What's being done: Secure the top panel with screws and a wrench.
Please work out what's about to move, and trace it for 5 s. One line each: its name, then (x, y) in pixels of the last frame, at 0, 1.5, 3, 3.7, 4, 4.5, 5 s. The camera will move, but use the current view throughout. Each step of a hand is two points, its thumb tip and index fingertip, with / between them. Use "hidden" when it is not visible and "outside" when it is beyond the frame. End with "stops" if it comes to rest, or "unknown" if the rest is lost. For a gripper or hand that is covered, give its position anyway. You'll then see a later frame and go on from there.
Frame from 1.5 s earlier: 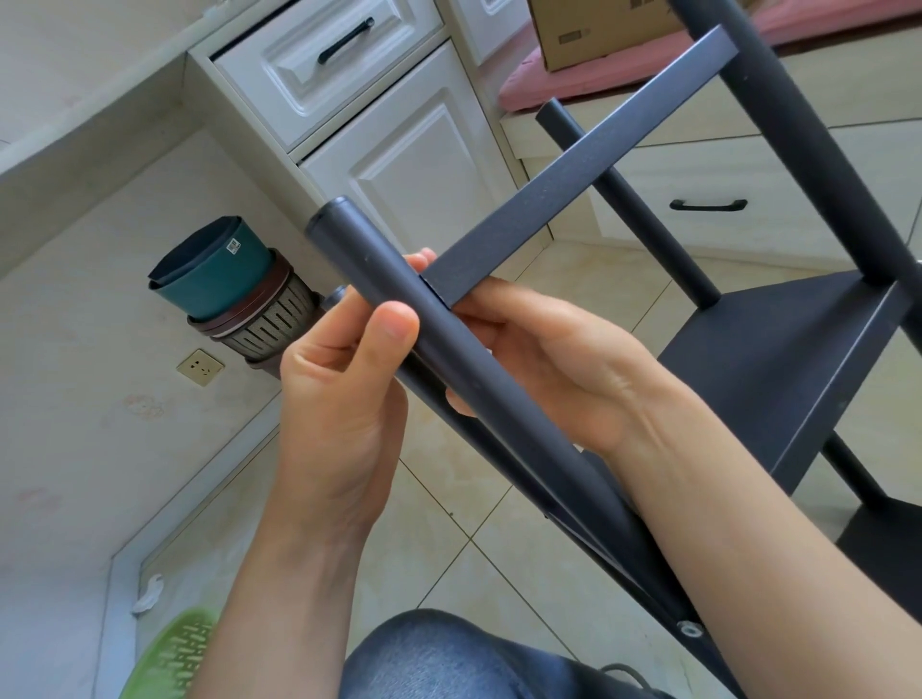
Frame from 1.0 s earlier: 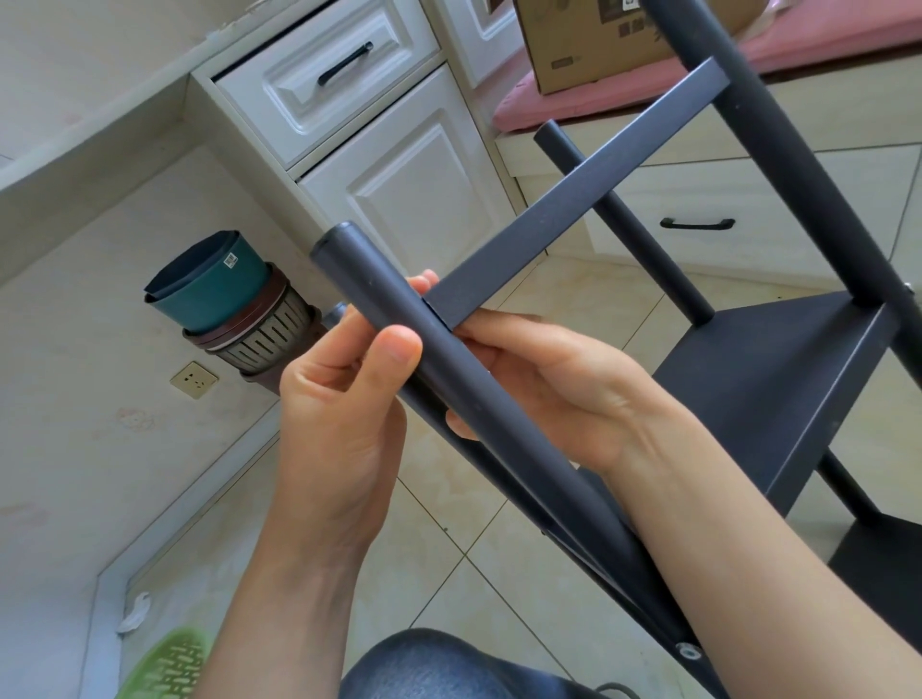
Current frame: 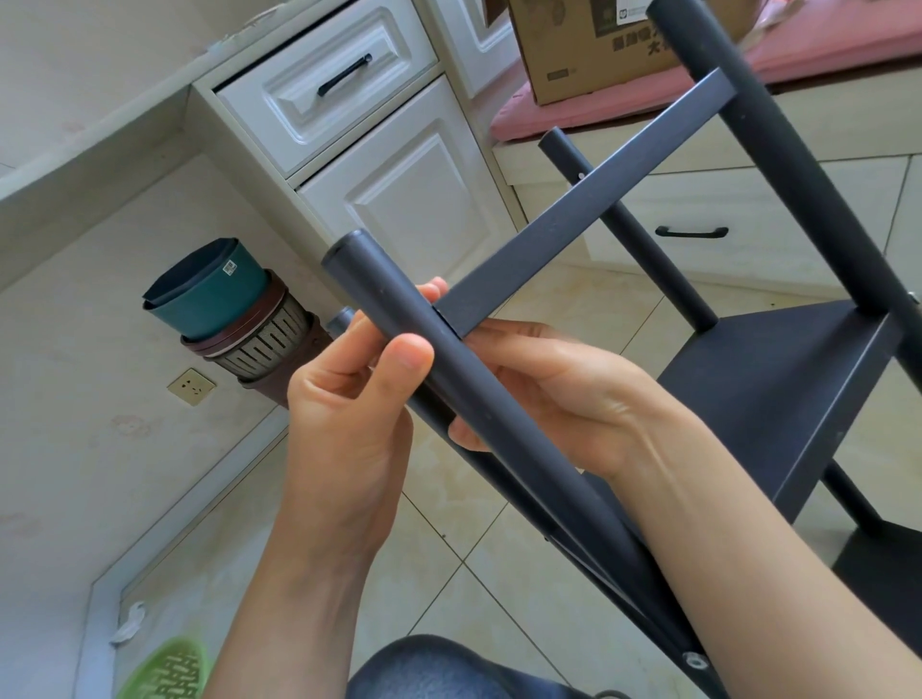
black three-tier shelf rack: (759, 389) (772, 387) (777, 392) (723, 575) (800, 601) (920, 609) (791, 499)
left hand: (430, 327)/(443, 272) (436, 322)/(443, 271) (449, 330)/(458, 276) (506, 355)/(514, 280) (569, 392)/(578, 296) (675, 428)/(681, 324) (484, 334)/(449, 262)
right hand: (449, 341)/(411, 331) (453, 322)/(415, 320) (464, 320)/(419, 315) (531, 320)/(486, 315) (692, 179)/(614, 226) outside (845, 216)/(856, 209)

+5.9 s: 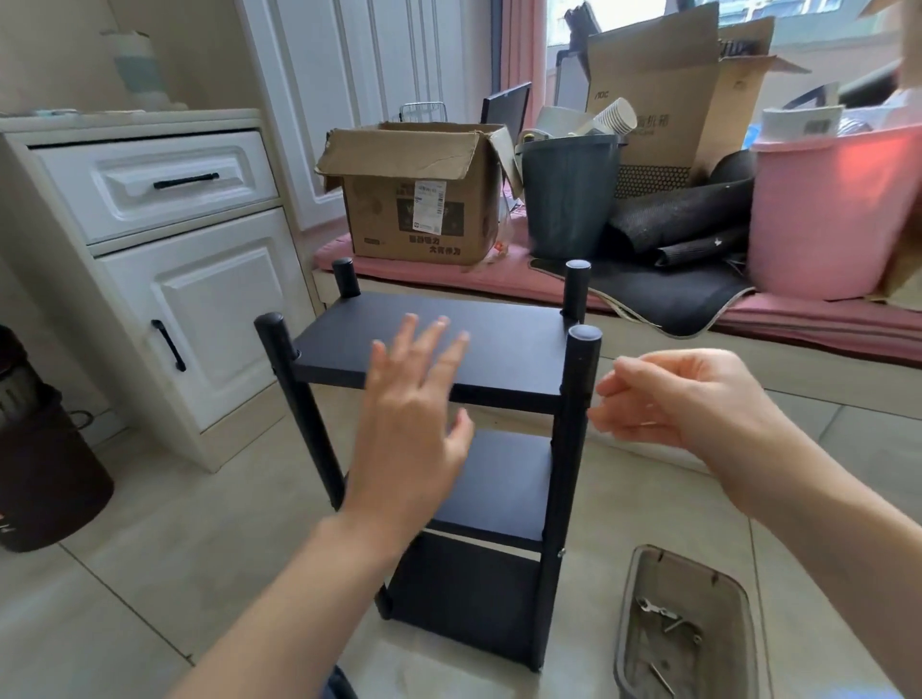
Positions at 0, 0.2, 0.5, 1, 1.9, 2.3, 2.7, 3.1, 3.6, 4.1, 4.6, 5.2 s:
black three-tier shelf rack: (483, 483) (501, 496) (514, 493) (504, 493) (554, 473) (541, 475) (530, 477) (550, 485) (533, 510) (431, 459) (435, 464) (428, 469)
silver screw: (661, 677) (661, 677) (661, 677) (661, 677) (661, 677) hidden hidden hidden (650, 420) (615, 414) (616, 411) (608, 409)
left hand: (459, 410)/(460, 328) (523, 404)/(539, 336) (510, 391)/(538, 351) (517, 377)/(533, 353) (558, 353)/(548, 344) unknown
right hand: (615, 364)/(597, 396) (603, 367)/(596, 359) (588, 373)/(570, 363) (584, 387)/(568, 360) (666, 644)/(670, 643) (660, 675)/(663, 664) (676, 672)/(658, 653) (661, 610)/(657, 607) (643, 438)/(669, 434) (609, 443)/(636, 439) (619, 434)/(643, 433) (608, 428)/(631, 424)

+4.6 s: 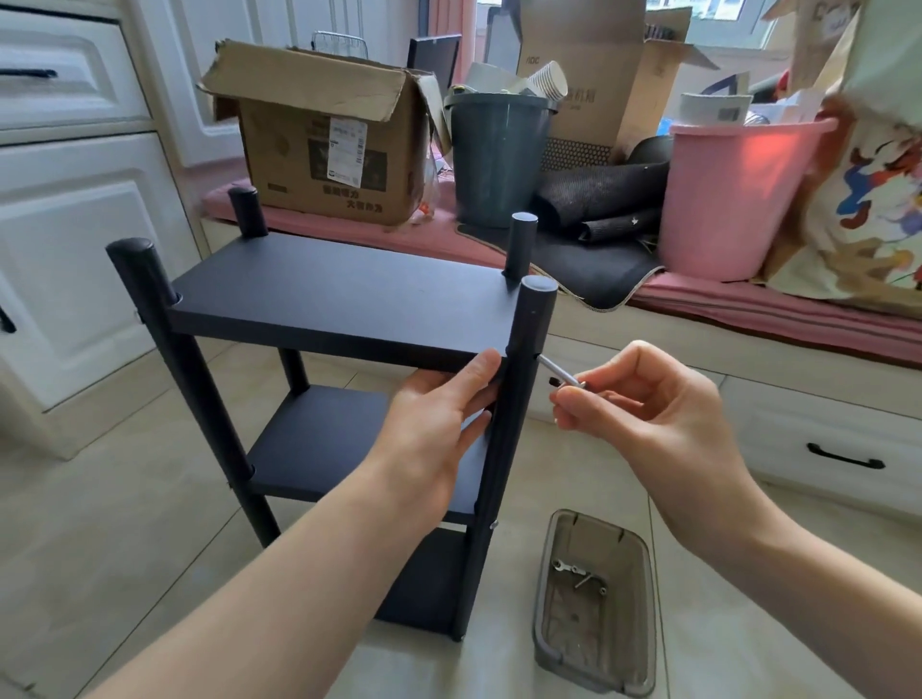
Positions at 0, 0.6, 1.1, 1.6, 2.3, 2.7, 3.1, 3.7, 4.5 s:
silver screw: (560, 372) (552, 370) (540, 361) (543, 361) (540, 365) (539, 365) (543, 366) (539, 362) (532, 363)
left hand: (494, 356)/(501, 361) (490, 353)/(489, 358) (487, 347)/(491, 352) (488, 347)/(487, 346) (489, 345)/(489, 345) (489, 344)/(488, 344) (488, 346)/(490, 347) (490, 346)/(488, 349) (484, 340)/(484, 343)
right hand: (559, 399)/(583, 396) (547, 393)/(571, 388) (527, 379)/(553, 374) (534, 373)/(560, 370) (527, 376)/(554, 374) (523, 376)/(550, 373) (529, 381)/(559, 375) (534, 377)/(560, 374) (521, 365)/(548, 377)

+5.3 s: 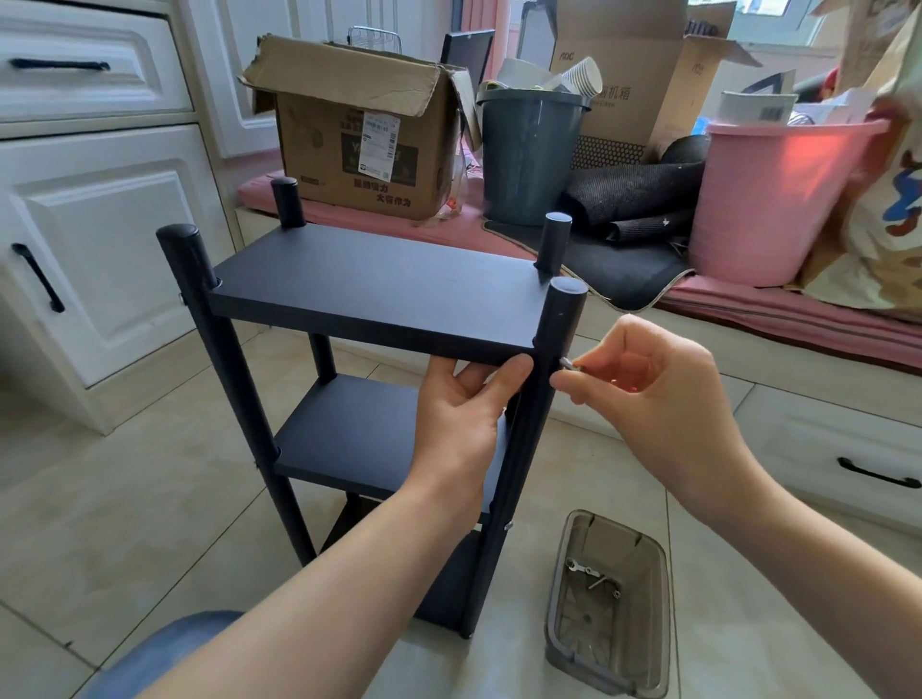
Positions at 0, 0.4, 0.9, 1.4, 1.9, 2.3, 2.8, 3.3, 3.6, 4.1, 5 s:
silver screw: (566, 363) (564, 361) (563, 366) (562, 360) (563, 363) (560, 359) (559, 362) (555, 357) (553, 349) stops
left hand: (526, 353)/(501, 323) (524, 354)/(500, 325) (525, 358)/(497, 348) (524, 350)/(488, 332) (521, 348)/(485, 329) (520, 348)/(480, 326) (518, 344)/(480, 326) (511, 338)/(477, 320) (508, 333)/(475, 315) (508, 331)/(481, 313) (508, 328)/(484, 314)
right hand: (550, 382)/(587, 381) (553, 378)/(583, 380) (548, 381)/(581, 379) (548, 378)/(582, 376) (547, 376)/(579, 374) (545, 367)/(577, 377) (558, 374)/(584, 375) (536, 372)/(567, 368) (537, 356)/(565, 356) (526, 356)/(559, 352) (557, 358)/(567, 362)

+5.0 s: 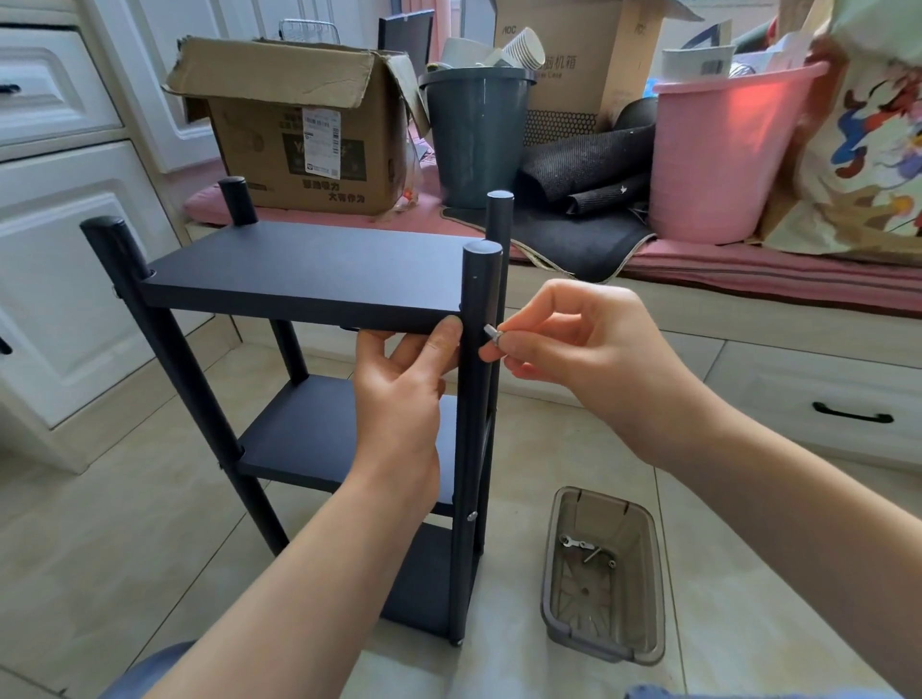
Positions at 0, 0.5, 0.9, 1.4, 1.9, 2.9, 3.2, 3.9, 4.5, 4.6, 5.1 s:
right hand: (499, 343)/(507, 346) (496, 340)/(502, 342) (501, 338)/(506, 342) (504, 338)/(509, 339) (498, 339)/(504, 338) (502, 342)/(511, 341) (496, 337)/(500, 338) (496, 331)/(492, 336) (498, 326)/(501, 332) (493, 331)/(501, 333) (482, 319)/(515, 354)

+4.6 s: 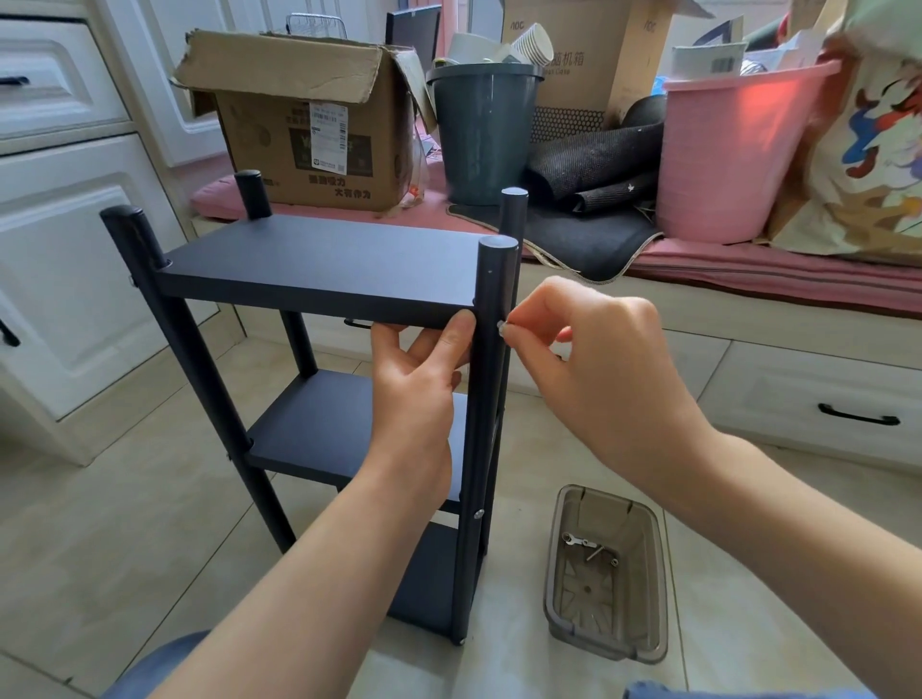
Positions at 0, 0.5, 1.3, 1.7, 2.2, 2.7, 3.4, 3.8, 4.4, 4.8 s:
right hand: (503, 328)/(510, 330) (493, 316)/(526, 352) (489, 311)/(517, 361) (490, 322)/(517, 364) (491, 305)/(516, 363) (489, 322)/(521, 351) (486, 323)/(524, 350) (485, 308)/(510, 355) (498, 320)/(522, 341) (507, 314)/(516, 363)

